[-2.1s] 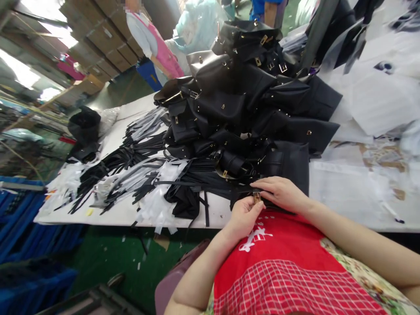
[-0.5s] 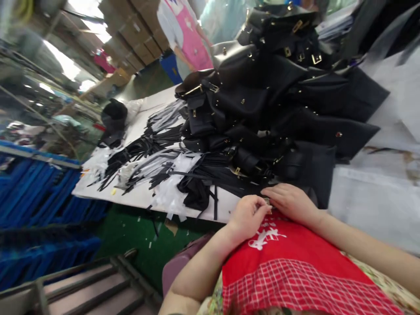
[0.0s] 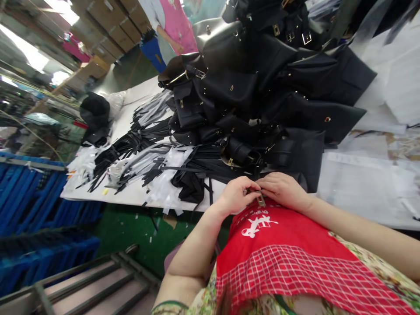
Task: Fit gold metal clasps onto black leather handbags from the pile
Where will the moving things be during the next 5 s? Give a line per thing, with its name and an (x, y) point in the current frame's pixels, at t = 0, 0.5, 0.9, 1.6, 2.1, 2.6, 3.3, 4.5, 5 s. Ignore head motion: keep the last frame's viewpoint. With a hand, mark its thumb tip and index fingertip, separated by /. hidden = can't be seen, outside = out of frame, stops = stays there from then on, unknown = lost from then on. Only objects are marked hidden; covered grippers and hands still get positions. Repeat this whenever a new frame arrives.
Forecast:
black leather handbag with gold clasp: (272, 182) (276, 183) (280, 182) (275, 182) (265, 188) (256, 193) (268, 184) (261, 184) (265, 183)

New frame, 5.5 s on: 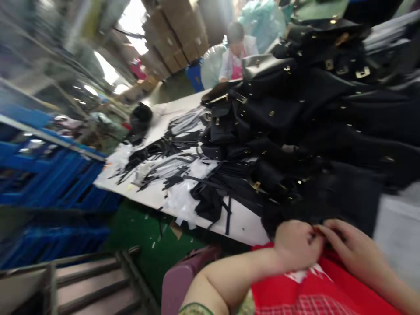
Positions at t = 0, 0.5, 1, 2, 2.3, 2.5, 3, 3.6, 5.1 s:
left hand: (329, 242)/(316, 253) (325, 238)/(314, 244) (318, 236)/(312, 244) (315, 242)/(310, 237) (310, 229)/(308, 232) (309, 229)/(308, 231) (308, 229)/(308, 234) (296, 227)/(297, 224) (235, 205)/(238, 218)
right hand: (316, 226)/(317, 232) (331, 236)/(335, 248) (321, 232)/(324, 228) (316, 243)/(321, 251) (323, 232)/(321, 232) (322, 225)/(313, 218) (328, 222)/(322, 222) (300, 209)/(297, 225) (307, 215)/(302, 210)

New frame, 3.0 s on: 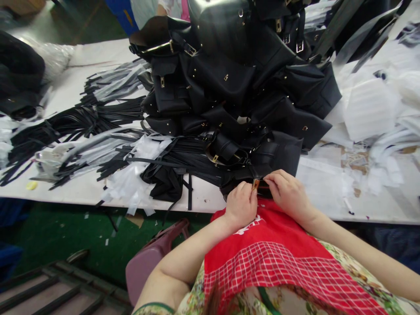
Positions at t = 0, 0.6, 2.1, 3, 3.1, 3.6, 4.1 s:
black leather handbag with gold clasp: (251, 179) (252, 185) (253, 179) (290, 176) (291, 174) (280, 161) (284, 179)
left hand: (254, 191)/(254, 195) (246, 191)/(246, 189) (191, 183)/(195, 195) (225, 166)/(226, 163) (232, 162)/(229, 154) (238, 148)/(234, 145) (225, 141)/(223, 143)
right hand: (268, 182)/(264, 183) (249, 176)/(247, 189) (254, 179)/(251, 176) (312, 149)/(303, 150) (311, 148)/(306, 149) (297, 150)/(290, 145) (294, 152)/(284, 153)

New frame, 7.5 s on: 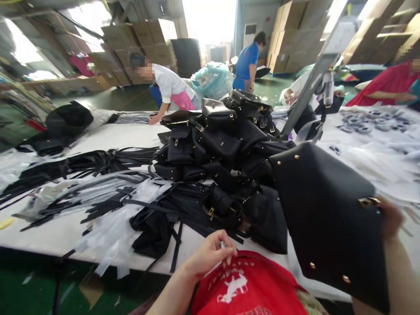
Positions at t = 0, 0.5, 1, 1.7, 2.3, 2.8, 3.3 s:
black leather handbag with gold clasp: (331, 219) (336, 79) (270, 120) (276, 121) stops
black leather handbag with gold clasp: (253, 214) (253, 214) (253, 214) (254, 203) (259, 212) (268, 230) (269, 230)
left hand: (237, 249)/(229, 248) (223, 227)/(223, 230) (204, 215)/(209, 221) (189, 223)/(193, 228) (235, 213)/(238, 212) (249, 226)/(249, 243) (252, 230)/(253, 244)
right hand: (359, 191)/(357, 190) (346, 62)/(348, 58) (264, 132)/(273, 123) (221, 215)/(223, 217) (269, 238)/(262, 239) (274, 261)/(269, 263) (276, 262)/(269, 263)

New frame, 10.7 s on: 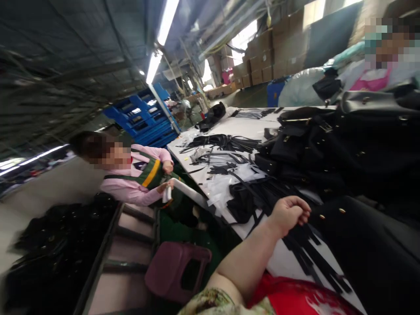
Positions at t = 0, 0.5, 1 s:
black leather handbag with gold clasp: (367, 258) outside outside
left hand: (298, 214)/(305, 211) (316, 221)/(319, 225) (322, 258)/(332, 266)

